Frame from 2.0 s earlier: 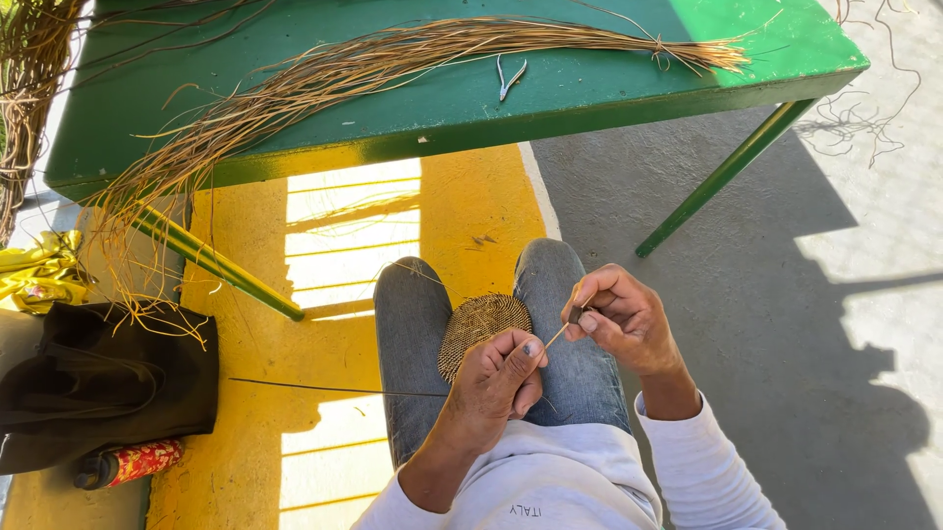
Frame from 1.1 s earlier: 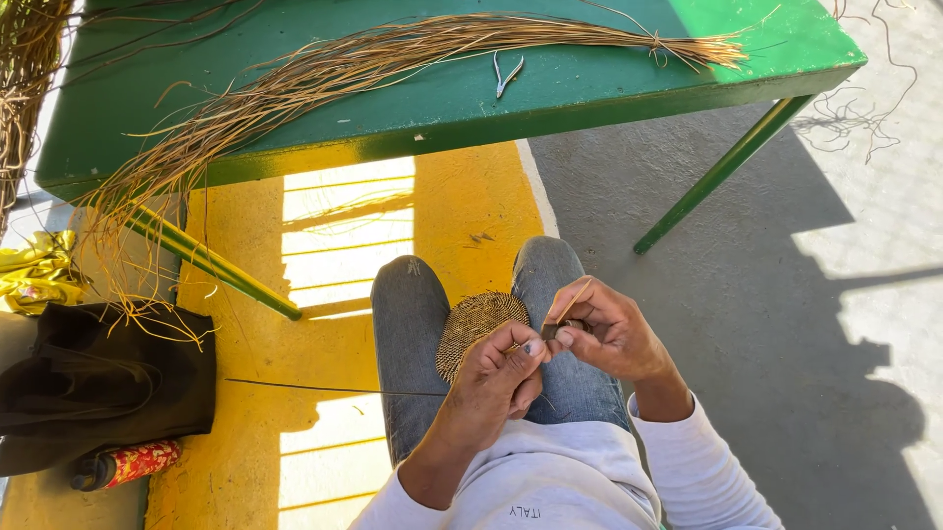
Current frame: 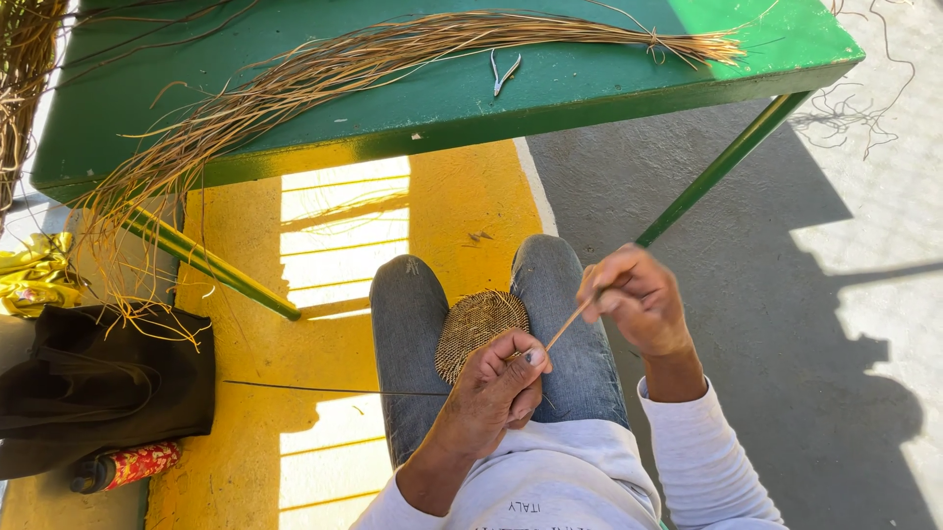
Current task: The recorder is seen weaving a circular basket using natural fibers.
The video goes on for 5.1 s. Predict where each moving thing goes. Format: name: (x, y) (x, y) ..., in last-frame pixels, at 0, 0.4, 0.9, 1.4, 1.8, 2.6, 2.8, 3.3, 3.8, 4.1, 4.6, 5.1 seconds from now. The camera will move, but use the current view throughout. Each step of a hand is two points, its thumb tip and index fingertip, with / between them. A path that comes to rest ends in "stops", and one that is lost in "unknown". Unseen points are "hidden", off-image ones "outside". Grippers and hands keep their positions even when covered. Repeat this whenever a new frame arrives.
round woven basket base: (480, 331) (480, 331) (480, 331) (480, 331) (480, 331) (480, 331) (480, 331) (480, 331) (480, 331) (483, 333) (528, 297) (532, 297)
wooden-handled knife: (607, 297) (619, 301) (633, 305) (557, 288) (595, 290) (573, 114) (552, 76) (572, 54) stops
blue-handled awl: hidden hidden hidden hidden hidden hidden hidden (452, 428) (452, 428) (452, 428) (530, 363) (554, 368)
single tan fiber strand: (567, 324) (554, 314) (538, 321) (531, 317) (516, 313) (491, 309) (516, 311) (511, 290) (661, 171) (590, 218) (591, 232) (575, 257)
left hand: (532, 350)/(543, 369) (532, 336)/(533, 346) (510, 355)/(515, 364) (513, 345)/(518, 357) (486, 346)/(493, 362) (473, 341)/(474, 349) (492, 345)/(496, 353) (496, 307)/(495, 312) (431, 335)/(424, 326) (456, 378)/(463, 356) (507, 317)/(514, 297) (533, 322)/(528, 307)
right hand: (605, 298)/(605, 282) (555, 331)/(544, 316) (653, 248)/(633, 247) (560, 301)/(553, 279) (597, 299)/(585, 284) (572, 115)/(570, 111) (549, 68)/(543, 70) (524, 272)/(518, 255) (679, 210)/(665, 220) (597, 274)/(584, 274) (553, 335)/(543, 337) (555, 324)/(545, 327)

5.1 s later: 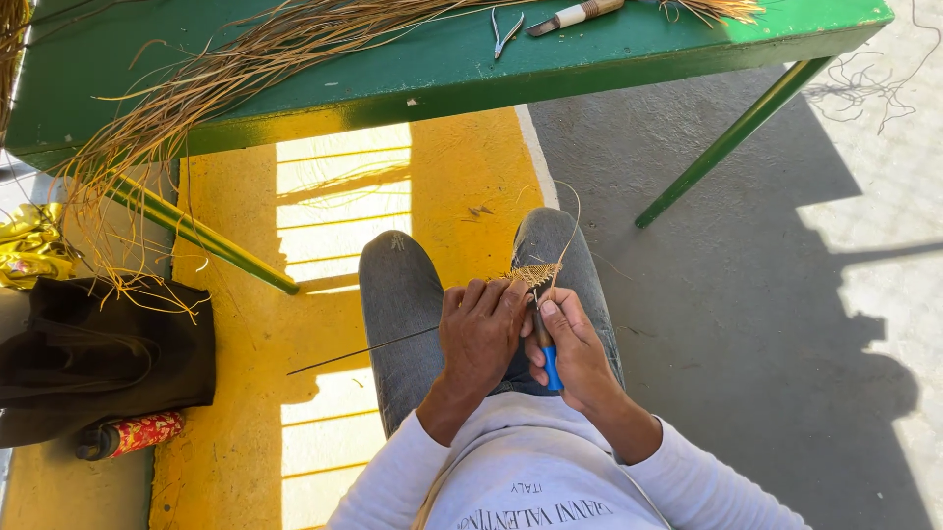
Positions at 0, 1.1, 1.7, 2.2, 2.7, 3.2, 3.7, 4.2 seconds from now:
blue-handled awl: (547, 350) (581, 313) (567, 297) (569, 301) (617, 273) (586, 276) stops
single tan fiber strand: (572, 236) (561, 222) (582, 179) (588, 179) (540, 237) (541, 229) stops
left hand: (526, 303)/(521, 287) (512, 277)/(517, 266) (515, 292)/(521, 280) (516, 297)/(522, 281) (516, 287)/(522, 276) (511, 263)/(517, 255) (506, 280)/(503, 269) (527, 268)/(532, 262)
right hand: (549, 304)/(539, 307) (575, 277)/(559, 276) (553, 262)/(548, 258) (550, 264)/(546, 264) (606, 259)/(592, 261) (547, 277)/(552, 267) (551, 275)/(552, 271) (553, 270)/(553, 269)

